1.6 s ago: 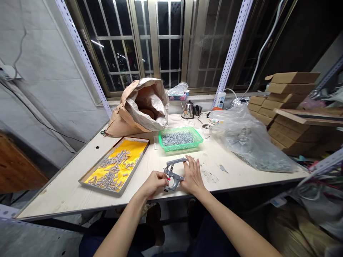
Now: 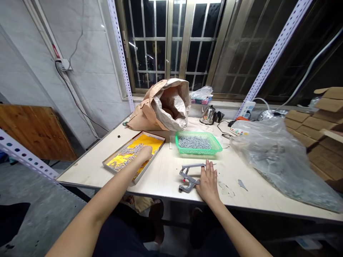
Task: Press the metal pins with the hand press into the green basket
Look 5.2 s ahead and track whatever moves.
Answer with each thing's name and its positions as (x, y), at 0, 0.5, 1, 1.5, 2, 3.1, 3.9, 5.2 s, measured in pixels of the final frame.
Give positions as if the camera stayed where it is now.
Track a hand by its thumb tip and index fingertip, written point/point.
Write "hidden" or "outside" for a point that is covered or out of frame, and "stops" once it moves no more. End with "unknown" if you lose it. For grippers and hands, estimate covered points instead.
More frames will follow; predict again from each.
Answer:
grey metal hand press: (190, 178) (190, 177) (187, 175) (186, 175) (186, 176) (187, 170) (191, 171) (192, 177)
small metal pin: hidden (169, 173) (179, 180) (180, 181) (179, 182) hidden (180, 172) (185, 183)
left hand: (152, 157)/(152, 155) (170, 167)/(169, 169) (182, 179)/(180, 180) (181, 182)/(180, 183) (181, 184)/(179, 184) (166, 170)/(166, 170) (182, 173)/(178, 171) (187, 185)/(182, 166)
right hand: (201, 181)/(201, 167) (196, 180)/(201, 164) (195, 176)/(197, 159) (193, 177)/(197, 159) (195, 174)/(195, 162) (197, 176)/(192, 160) (202, 173)/(200, 158) (202, 180)/(204, 162)

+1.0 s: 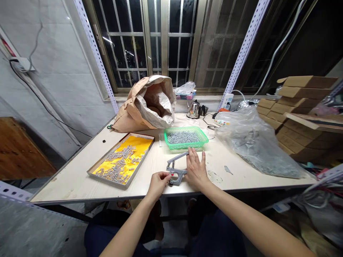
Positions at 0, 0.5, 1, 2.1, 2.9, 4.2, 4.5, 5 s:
small metal pin: (171, 176) (172, 178) (172, 179) hidden (171, 169) (177, 179) stops
left hand: (174, 175)/(172, 176) (173, 178)/(173, 179) (173, 180)/(172, 181) (157, 169)/(158, 169) (173, 170)/(170, 168) (179, 180)/(173, 162) (180, 180)/(172, 162) (168, 167)/(168, 169)
right hand: (186, 170)/(186, 154) (184, 171)/(186, 154) (186, 168)/(185, 156) (189, 170)/(182, 155) (192, 166)/(189, 152) (192, 172)/(193, 155) (192, 173)/(193, 157) (190, 172)/(191, 170)

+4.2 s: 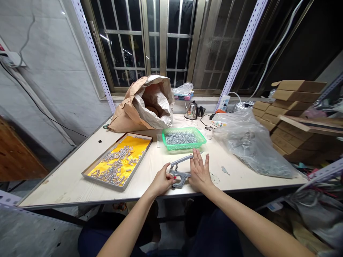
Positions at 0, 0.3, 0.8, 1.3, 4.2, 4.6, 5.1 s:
left hand: (177, 181)/(170, 163) (178, 182)/(170, 163) (166, 168)/(165, 170) (174, 177)/(171, 181) outside outside (130, 194)/(136, 193)
right hand: (190, 173)/(191, 156) (190, 175)/(191, 158) (188, 173)/(188, 171) (187, 169)/(186, 160) (190, 170)/(193, 164) (191, 170)/(197, 162) (192, 169)/(198, 162)

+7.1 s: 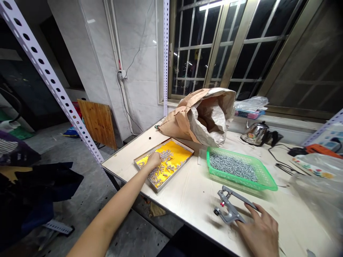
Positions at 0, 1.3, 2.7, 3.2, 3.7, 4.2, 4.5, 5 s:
grey metal hand press: (231, 208) (213, 199) (212, 201) (209, 191) (205, 193) (225, 205) (228, 217) (228, 217)
small metal pin: hidden (202, 203) (202, 206) (200, 202) (197, 199) (204, 187) hidden hidden
left hand: (160, 159)/(159, 160) (203, 204)/(205, 206) (205, 207)/(206, 212) (192, 188)/(195, 192) (202, 200)/(200, 204) (204, 184)/(203, 186) (222, 152)/(220, 149) (146, 162)/(147, 159)
right hand: (235, 212)/(244, 204) (224, 200)/(227, 185) (224, 201)/(227, 188) (219, 196)/(223, 194) (213, 193)/(219, 189) (235, 216)/(246, 205) (234, 222)/(247, 215) (234, 225)/(246, 216)

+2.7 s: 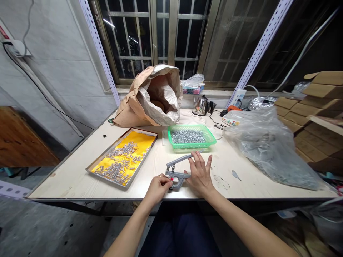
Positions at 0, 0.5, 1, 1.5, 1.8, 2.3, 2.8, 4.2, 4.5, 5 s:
grey metal hand press: (178, 173) (176, 166) (172, 169) (189, 171) (192, 178) (192, 178) (192, 178) (181, 175) (178, 172) (177, 171)
small metal pin: (171, 181) (169, 180) (166, 178) (169, 166) hidden hidden hidden hidden hidden hidden
small metal pin: hidden hidden hidden hidden hidden hidden hidden (127, 155) (165, 175) (169, 176)
left hand: (174, 182)/(176, 185) (160, 171)/(164, 173) (170, 178)/(169, 181) (168, 163)/(168, 165) (178, 130)/(176, 127) (103, 168)/(105, 163) (112, 162)/(118, 161) (129, 158)/(130, 159) (165, 174)/(163, 174) (168, 174)/(166, 174)
right hand: (187, 169)/(187, 158) (183, 167)/(185, 163) (178, 167)/(182, 162) (196, 176)/(201, 164) (196, 180)/(203, 170) (196, 182)/(203, 171) (198, 182)/(201, 170) (189, 176)/(190, 163) (187, 171)/(186, 159) (186, 170)/(186, 157)

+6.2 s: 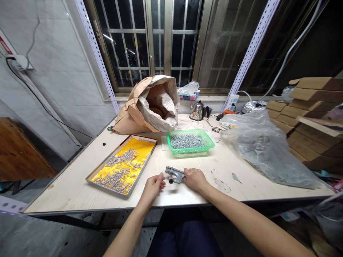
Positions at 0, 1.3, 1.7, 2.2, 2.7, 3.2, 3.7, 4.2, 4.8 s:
grey metal hand press: (176, 174) (189, 179) (189, 179) (186, 177) (185, 177) (184, 180) (180, 174) (186, 177) (184, 178)
small metal pin: hidden hidden (148, 151) (178, 185) (178, 185) (177, 185) (174, 182) (174, 143) hidden
left hand: (163, 172)/(166, 181) (135, 150)/(134, 151) (148, 152)/(148, 152) (178, 184)/(170, 167) (179, 186)/(170, 164) (177, 182)/(164, 164) (178, 179)/(175, 186) (175, 145)/(174, 143) (139, 152)/(140, 151)
right hand: (183, 176)/(186, 176) (197, 182)/(200, 170) (197, 180)/(199, 168) (194, 177)/(195, 161) (192, 177)/(195, 161) (191, 177)/(192, 168) (185, 172)/(189, 166) (191, 178)/(196, 167) (188, 177)/(194, 167)

